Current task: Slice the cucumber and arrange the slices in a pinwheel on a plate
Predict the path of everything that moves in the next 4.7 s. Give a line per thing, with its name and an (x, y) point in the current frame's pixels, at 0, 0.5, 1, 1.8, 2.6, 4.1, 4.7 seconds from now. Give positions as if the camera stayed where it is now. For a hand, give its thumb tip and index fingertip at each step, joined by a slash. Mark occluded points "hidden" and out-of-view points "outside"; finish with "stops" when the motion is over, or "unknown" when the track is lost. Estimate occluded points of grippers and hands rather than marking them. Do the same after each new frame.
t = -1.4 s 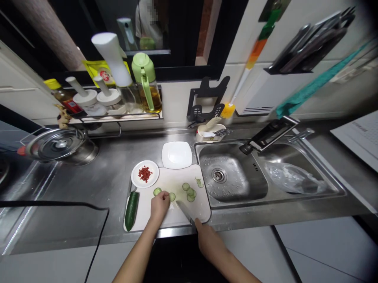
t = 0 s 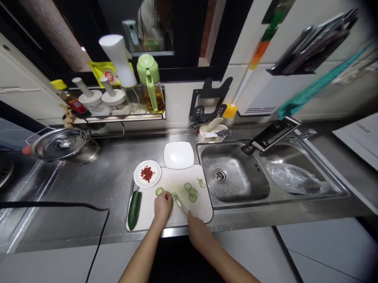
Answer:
kitchen cleaver with black handle: (183, 208) (187, 213) (188, 213) (190, 214) hidden (187, 210) (188, 210)
thin cucumber slice: (174, 197) (167, 193) (160, 192) (160, 192) (160, 192) (160, 192) hidden
thin cucumber slice: (188, 186) (188, 186) (188, 186) (188, 187) (176, 193) (175, 193) (160, 191)
left hand: (169, 196)/(171, 197) (163, 194)/(164, 195) (158, 190)/(158, 189) (186, 186)/(187, 186) (171, 194)/(173, 197) (170, 193)/(173, 196) (156, 192)/(158, 194)
right hand: (196, 227)/(189, 212) (206, 238)/(196, 220) stops

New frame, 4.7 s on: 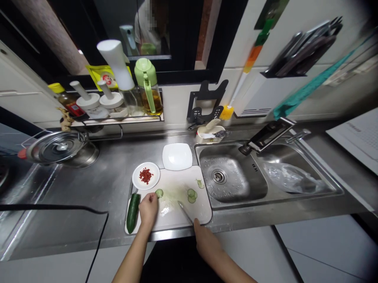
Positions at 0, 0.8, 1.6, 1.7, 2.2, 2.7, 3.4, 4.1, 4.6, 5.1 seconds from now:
kitchen cleaver with black handle: (187, 211) (189, 215) (189, 214) (189, 214) (189, 213) (188, 209) (183, 207) (181, 206) (185, 211) (185, 210)
thin cucumber slice: (191, 193) (191, 193) (181, 191) (179, 193) (175, 197) (174, 197) (173, 197) (173, 196) (173, 197) (159, 193)
left hand: (155, 194)/(157, 196) (189, 191)/(192, 187) (178, 191)/(180, 191) (176, 192)/(178, 191) (174, 197)/(176, 192) (170, 196)/(173, 197) (168, 196)/(171, 195) (168, 196)/(171, 195) (169, 196)/(171, 196) (156, 193)/(157, 193)
right hand: (204, 237)/(195, 219) (204, 235)/(195, 220) (205, 237)/(196, 220) (205, 238)/(195, 220) (207, 237)/(198, 221) (205, 233)/(196, 217) (197, 225)/(190, 212) (194, 224)/(187, 211) (201, 232)/(192, 216) (201, 234)/(192, 216)

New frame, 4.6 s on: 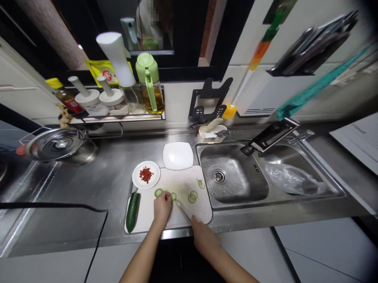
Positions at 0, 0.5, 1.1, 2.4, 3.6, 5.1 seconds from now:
kitchen cleaver with black handle: (185, 211) (185, 210) (189, 215) (188, 210) hidden (190, 217)
thin cucumber slice: (173, 197) (159, 193) (159, 193) (159, 193) (159, 193) hidden
thin cucumber slice: (192, 199) (192, 199) (192, 199) (174, 196) (174, 197) (159, 193)
left hand: (169, 196)/(171, 196) (156, 192)/(157, 193) (188, 196)/(192, 191) (170, 195)/(173, 196) (169, 195)/(172, 195) (190, 194)/(189, 191)

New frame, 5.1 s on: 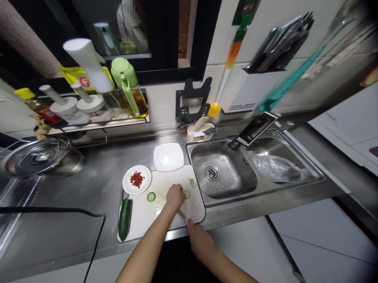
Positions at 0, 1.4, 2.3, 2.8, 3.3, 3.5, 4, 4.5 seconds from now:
kitchen cleaver with black handle: (184, 216) (177, 205) (174, 204) (175, 208) (178, 210) (178, 210) (179, 212) (192, 194)
thin cucumber slice: (187, 194) (169, 197) (169, 197) (169, 197) (161, 195) (153, 195) stops
left hand: (182, 194)/(182, 191) (164, 197)/(166, 198) (164, 196)/(166, 198) (164, 197)/(166, 199) (160, 194)/(160, 197) (150, 195)/(150, 196) (147, 197)/(147, 197) (146, 199)/(146, 197)
right hand: (199, 233)/(190, 221) (195, 226)/(186, 212) (191, 226)/(184, 211) (193, 228)/(185, 214) (198, 235)/(189, 217) (199, 235)/(189, 217) (198, 232)/(189, 218) (201, 217)/(195, 202)

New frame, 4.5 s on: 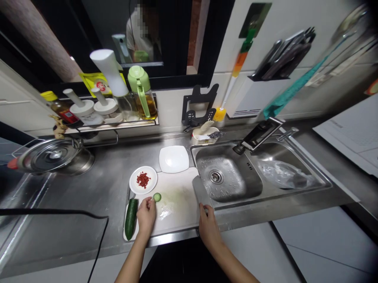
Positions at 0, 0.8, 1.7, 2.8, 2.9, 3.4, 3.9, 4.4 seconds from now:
kitchen cleaver with black handle: (200, 194) (200, 188) (199, 183) stops
white square plate: (174, 159) (174, 159) (176, 158) (181, 195) stops
left hand: (152, 200)/(152, 198) (153, 202)/(153, 199) (162, 162)/(161, 163) (164, 200)/(164, 199) (165, 201)/(164, 201) (164, 201)/(164, 199) (153, 198)/(152, 194) (154, 198)/(155, 195)
right hand: (206, 219)/(200, 204) (203, 215)/(198, 199) (191, 159)/(189, 157) (200, 192)/(198, 191) (200, 192)/(198, 191) (199, 193)/(199, 192) (199, 196)/(198, 193) (199, 196)/(198, 192)

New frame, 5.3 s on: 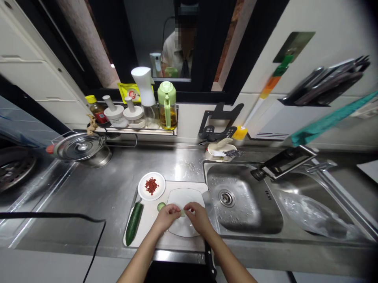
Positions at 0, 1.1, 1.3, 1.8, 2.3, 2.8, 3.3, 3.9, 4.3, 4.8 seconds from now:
thin cucumber slice: (182, 212) (183, 211) (185, 204) (187, 199) (187, 198) stops
left hand: (182, 212)/(179, 212) (184, 207)/(182, 206) (183, 200)/(184, 201) (184, 191)/(186, 192) (184, 190)/(184, 191) (182, 196)/(186, 191) (182, 202)/(188, 193) (182, 202)/(188, 194) (170, 200)/(176, 192) (158, 210)/(159, 203)
right hand: (188, 211)/(184, 210) (190, 213)/(188, 215) (192, 209)/(190, 209) (192, 201)/(191, 201) (192, 199)/(189, 200) (192, 207)/(187, 201) (190, 211)/(185, 200) (190, 210)/(184, 200) (192, 210)/(188, 202) (194, 220)/(189, 211)

